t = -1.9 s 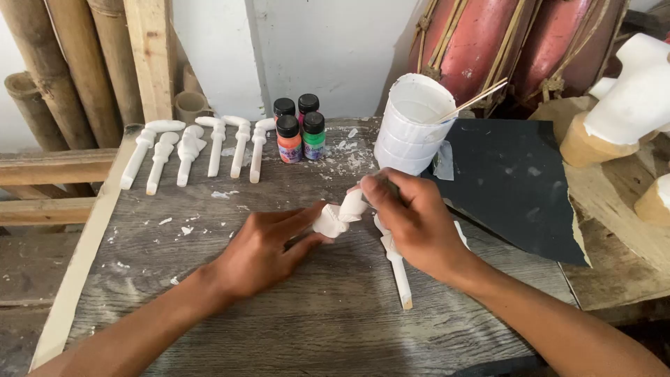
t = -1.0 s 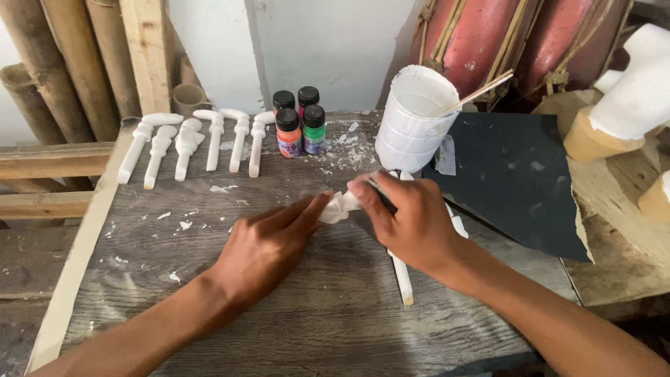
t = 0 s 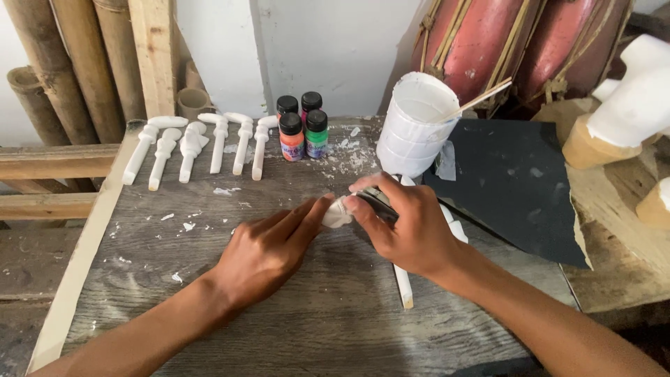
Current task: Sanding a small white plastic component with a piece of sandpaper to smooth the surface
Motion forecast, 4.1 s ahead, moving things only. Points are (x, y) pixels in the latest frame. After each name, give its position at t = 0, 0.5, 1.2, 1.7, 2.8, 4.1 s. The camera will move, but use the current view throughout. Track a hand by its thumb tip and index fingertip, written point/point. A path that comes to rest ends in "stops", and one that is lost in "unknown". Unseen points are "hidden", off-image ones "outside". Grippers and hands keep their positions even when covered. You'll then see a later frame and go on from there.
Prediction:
small folded gray sandpaper piece: (377, 204) (378, 206) (386, 200) (394, 196) (386, 192) (389, 193)
left hand: (302, 230)/(326, 200) (308, 229)/(327, 202) (314, 225)/(324, 204) (314, 227)/(324, 205) (325, 230)/(326, 200) (324, 227)/(328, 197)
right hand: (351, 204)/(357, 192) (353, 208)/(357, 199) (363, 193)/(353, 204) (375, 185)/(369, 214) (368, 188)/(369, 216) (361, 190)/(380, 223)

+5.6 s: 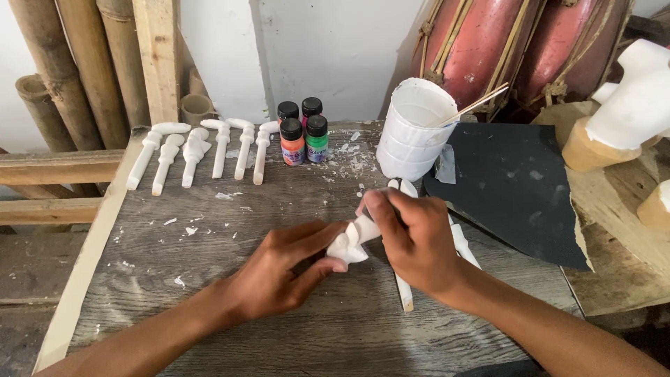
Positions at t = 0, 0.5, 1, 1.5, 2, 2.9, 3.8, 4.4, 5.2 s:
small white carved component: (349, 243) (336, 223) (330, 219) (337, 222) (337, 219) (337, 224) (337, 224) (337, 224) (346, 218)
small folded gray sandpaper piece: (383, 208) (384, 203) (375, 209) (387, 200) (373, 199) (367, 204) (370, 212) (367, 212) (388, 202)
left hand: (340, 265)/(351, 225) (320, 227)/(338, 209) (320, 227)/(333, 203) (339, 246)/(331, 205) (335, 240)/(328, 204) (338, 244)/(328, 208) (340, 244)/(330, 209) (343, 244)/(348, 203) (340, 242)/(350, 216)
right hand: (372, 200)/(365, 214) (358, 204)/(355, 194) (352, 212)/(351, 200) (369, 190)/(352, 202) (368, 196)/(353, 201) (359, 205)/(347, 204) (372, 194)/(344, 206) (361, 213)/(350, 192) (373, 201)/(353, 179)

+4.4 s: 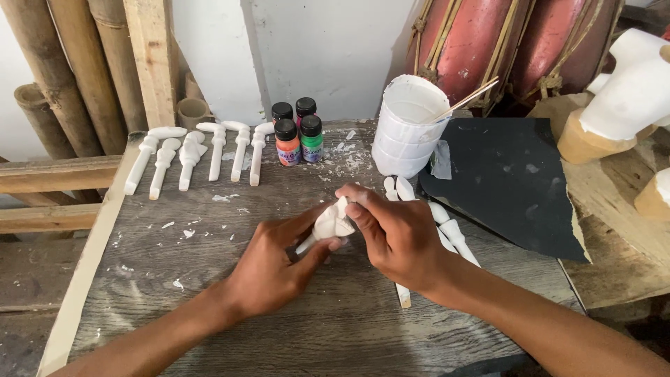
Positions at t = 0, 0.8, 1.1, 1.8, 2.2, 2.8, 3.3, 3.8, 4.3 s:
small folded gray sandpaper piece: (359, 210) (379, 199) (373, 209) (364, 207) (371, 208) (376, 194) (364, 200) (365, 206) (371, 205)
left hand: (337, 242)/(341, 202) (333, 241)/(343, 215) (343, 259)/(323, 259) (337, 261)/(335, 221) (328, 251)/(325, 211) (321, 239)/(322, 205) (321, 239)/(324, 209) (311, 219)/(318, 200) (316, 221)/(320, 201)
right hand: (353, 211)/(342, 191) (364, 199)/(344, 178) (356, 211)/(343, 189) (365, 201)/(374, 210) (350, 212)/(349, 198) (360, 198)/(359, 197) (352, 203)/(379, 218) (345, 208)/(348, 196) (354, 204)/(353, 199)

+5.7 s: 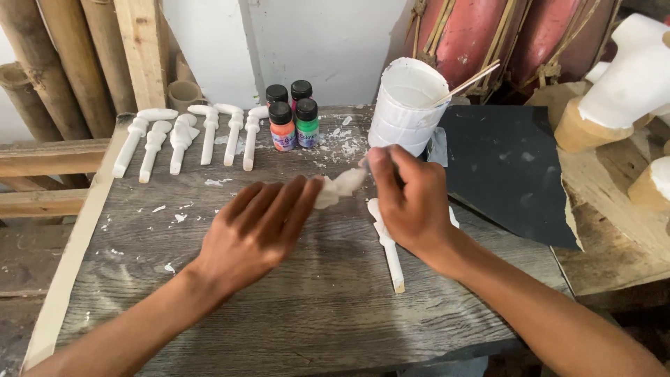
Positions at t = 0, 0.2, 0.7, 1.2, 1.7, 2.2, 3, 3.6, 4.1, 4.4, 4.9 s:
small white carved component: (333, 190) (324, 190) (321, 188) (324, 197) (330, 207) (324, 202) (328, 208) (328, 206) (333, 208) (337, 217) (332, 220)
small folded gray sandpaper piece: (389, 165) (387, 169) (382, 182) (374, 192) (376, 192) (368, 193) (375, 177) (375, 188) (370, 189) (371, 192) (367, 193)
left hand: (304, 196)/(317, 184) (310, 204)/(306, 176) (314, 206)/(302, 176) (316, 214)/(309, 189) (323, 232)/(316, 196) (313, 222)/(308, 193) (317, 232)/(311, 196) (322, 230)/(316, 196) (335, 238)/(329, 221) (335, 239)/(336, 254) (331, 229)/(331, 266)
right hand: (374, 157)/(367, 177) (366, 163)/(356, 171) (363, 179)/(354, 172) (348, 194)/(348, 186) (357, 189)/(353, 201) (343, 195)/(343, 186) (351, 179)/(376, 209) (352, 186)/(349, 205) (348, 189)/(352, 213) (352, 188)/(357, 203) (341, 194)/(339, 185)

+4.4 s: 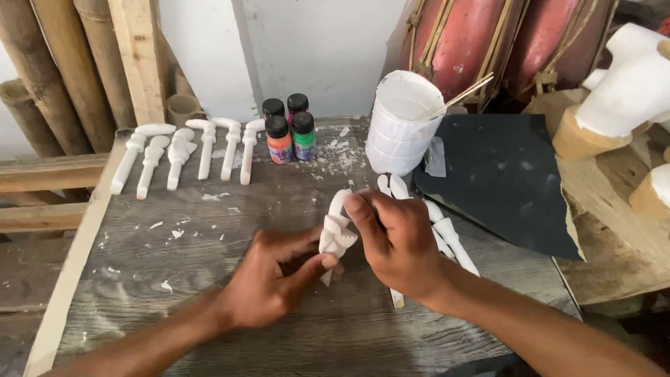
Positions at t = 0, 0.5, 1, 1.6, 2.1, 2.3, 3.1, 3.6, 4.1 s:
small folded gray sandpaper piece: (370, 209) (366, 211) (359, 199) (360, 209) (356, 211) (357, 210) (353, 209) (359, 221) (357, 213)
left hand: (334, 258)/(335, 273) (329, 248)/(330, 285) (324, 246)/(330, 284) (335, 257)/(346, 239) (324, 248)/(346, 245) (330, 248)/(340, 250) (330, 246)/(338, 255) (323, 251)/(346, 231) (318, 240)/(343, 240)
right hand: (350, 206)/(356, 220) (339, 212)/(338, 202) (359, 186)/(342, 208) (338, 211)/(341, 203) (335, 221)/(339, 205) (332, 221)/(342, 201) (330, 215)/(339, 207) (335, 220)/(338, 203) (331, 214)/(330, 199)

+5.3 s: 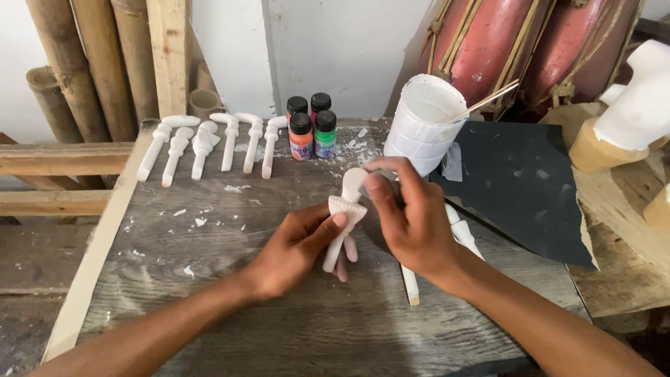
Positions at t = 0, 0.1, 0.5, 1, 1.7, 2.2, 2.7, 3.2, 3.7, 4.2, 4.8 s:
small white carved component: (345, 213) (343, 209) (337, 206) (343, 217) (344, 227) (344, 228) (340, 217) (345, 228) (345, 222) (325, 197) (333, 202)
small folded gray sandpaper piece: (382, 185) (393, 179) (390, 195) (381, 209) (378, 214) (379, 218) (398, 196) (374, 214) (385, 216) (397, 175) (394, 177)
left hand: (342, 215)/(353, 238) (340, 210)/(350, 232) (334, 205)/(345, 230) (341, 220)/(339, 251) (346, 238)/(333, 262) (338, 223)/(331, 260) (335, 213)/(329, 251) (339, 218)/(329, 255) (339, 219)/(328, 251) (317, 194)/(321, 228) (328, 198)/(327, 229)
right hand: (374, 182)/(365, 175) (388, 176)/(376, 169) (384, 192)/(384, 198) (360, 201)/(356, 171) (357, 215)/(364, 193) (364, 217)/(363, 189) (375, 201)/(360, 183) (361, 222)/(364, 203) (367, 226)/(356, 193) (397, 174)/(390, 174) (393, 170)/(396, 160)

